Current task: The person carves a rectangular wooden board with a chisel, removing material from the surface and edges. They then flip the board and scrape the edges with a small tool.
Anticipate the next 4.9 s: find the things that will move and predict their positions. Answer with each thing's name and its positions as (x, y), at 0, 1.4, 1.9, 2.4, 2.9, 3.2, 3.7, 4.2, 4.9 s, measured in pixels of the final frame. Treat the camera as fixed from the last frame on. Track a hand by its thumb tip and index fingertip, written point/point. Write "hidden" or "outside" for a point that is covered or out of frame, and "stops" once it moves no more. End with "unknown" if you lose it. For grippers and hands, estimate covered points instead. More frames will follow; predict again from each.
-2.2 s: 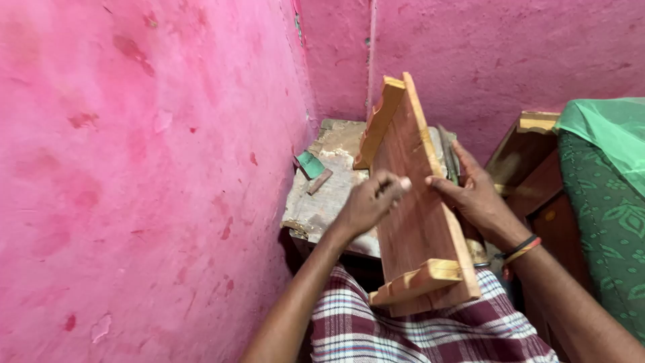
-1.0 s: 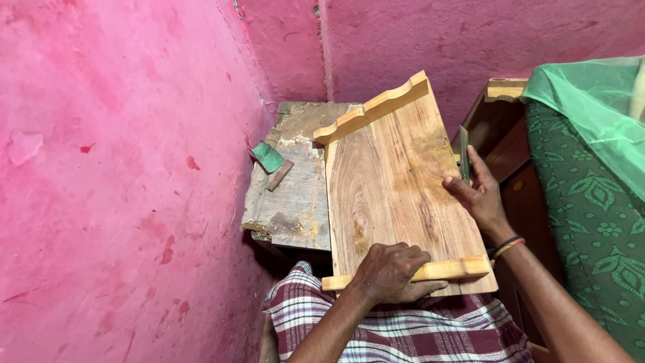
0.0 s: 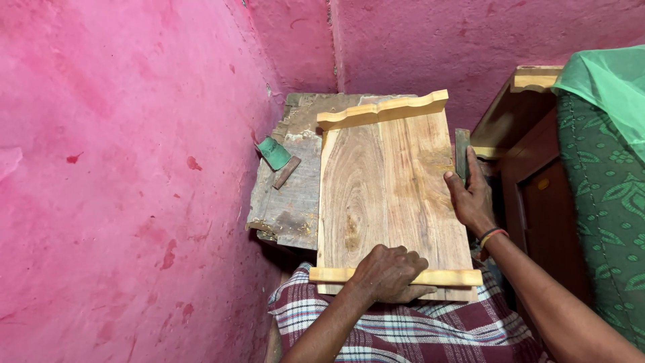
wooden board with two scalloped rails: (389, 197) (371, 193) (373, 188) stops
wide chisel with wooden handle: (463, 164) (458, 176) (447, 202) (446, 195) (442, 190) (444, 192) (442, 195) (443, 194) (443, 199)
left hand: (432, 294)/(410, 273) (410, 284)/(389, 265) (430, 232)/(425, 216) (433, 231)/(436, 197) (435, 235)/(438, 201) (432, 227)/(425, 193) (432, 228)/(418, 196) stops
right hand: (446, 173)/(472, 147) (458, 189)/(463, 163) (450, 220)/(446, 200) (446, 210)/(442, 192) (445, 207)/(439, 187) (448, 209)/(440, 188) (444, 212)/(438, 190) (447, 212)/(441, 191) (446, 215)/(440, 195)

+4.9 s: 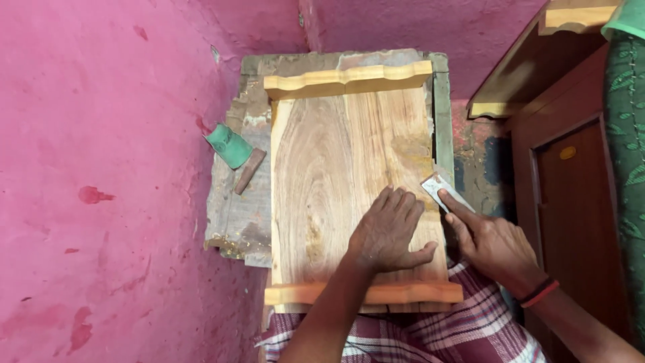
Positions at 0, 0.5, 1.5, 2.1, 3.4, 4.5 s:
wide chisel with wooden handle: (446, 198) (447, 197) (448, 198) (445, 199) (444, 195) (438, 170)
right hand: (451, 220)/(443, 191) (450, 218)/(442, 186) (448, 216)/(440, 181) (442, 218)/(438, 184) (446, 212)/(441, 182) (433, 184)/(430, 155)

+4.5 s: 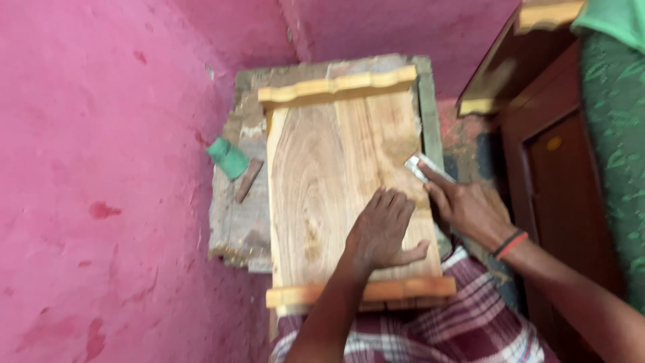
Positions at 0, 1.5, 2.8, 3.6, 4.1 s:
wide chisel with wooden handle: (430, 173) (431, 169) (430, 163) (417, 167) (411, 151)
right hand: (427, 187)/(421, 160) (431, 183)/(426, 158) (430, 178)/(427, 154) (417, 182)/(413, 159) (412, 164)/(408, 144)

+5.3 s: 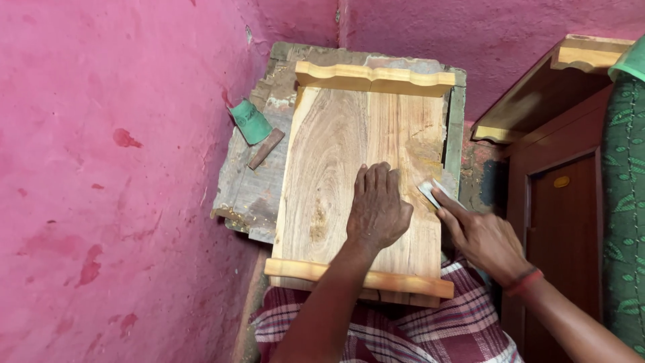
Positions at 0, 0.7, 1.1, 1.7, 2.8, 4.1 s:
wide chisel with wooden handle: (441, 199) (452, 215) (456, 228) (445, 189) (453, 204) (452, 190)
left hand: (404, 204)/(393, 171) (404, 204)/(391, 176) (406, 205)/(393, 175) (408, 201)/(395, 175) (419, 213)/(397, 174) (422, 214)/(398, 174)
right hand: (443, 213)/(437, 189) (459, 231)/(448, 208) (453, 245)/(446, 216) (446, 204)/(441, 180) (452, 219)/(449, 194) (453, 207)/(450, 183)

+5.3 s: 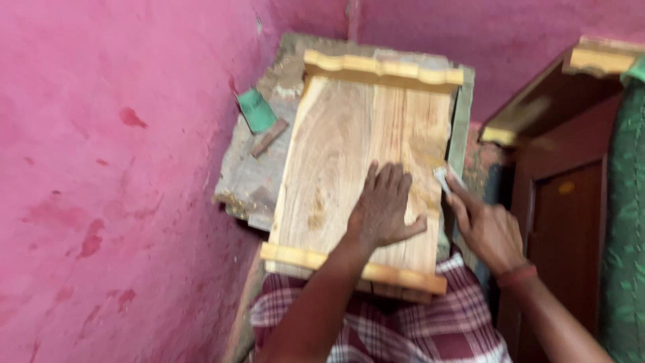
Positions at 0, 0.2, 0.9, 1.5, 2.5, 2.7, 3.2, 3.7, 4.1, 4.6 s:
wide chisel with wooden handle: (450, 184) (450, 201) (451, 195) (451, 191) (447, 197) (446, 189) (447, 196) (434, 177) (427, 167) (428, 172)
right hand: (450, 207)/(448, 183) (447, 217)/(447, 190) (450, 211)/(448, 187) (451, 208)/(450, 185) (445, 214)/(444, 189) (444, 205)/(443, 182) (443, 209)/(444, 184) (431, 191)/(432, 168) (424, 180)/(427, 159) (428, 186)/(428, 164)

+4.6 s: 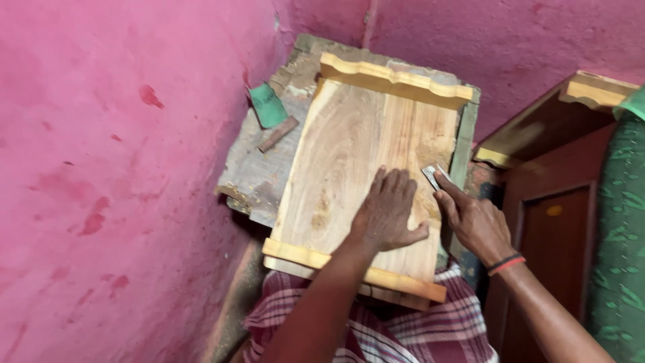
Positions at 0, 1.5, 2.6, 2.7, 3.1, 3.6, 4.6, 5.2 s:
wide chisel with wooden handle: (441, 183) (455, 184) (460, 193) (458, 199) (493, 210) (515, 199) (535, 199) (536, 198)
left hand: (429, 227)/(409, 178) (428, 228)/(413, 180) (429, 221)/(412, 180) (428, 220)/(411, 176) (428, 215)/(409, 167) (469, 213)/(463, 164) (479, 242)/(480, 195) (449, 215)/(437, 165)
right hand: (441, 196)/(441, 175) (451, 194)/(453, 175) (463, 169)/(453, 154) (467, 177)/(453, 176) (522, 196)/(511, 211) (544, 189)/(529, 195) (571, 190)/(549, 182) (574, 189)/(548, 183)

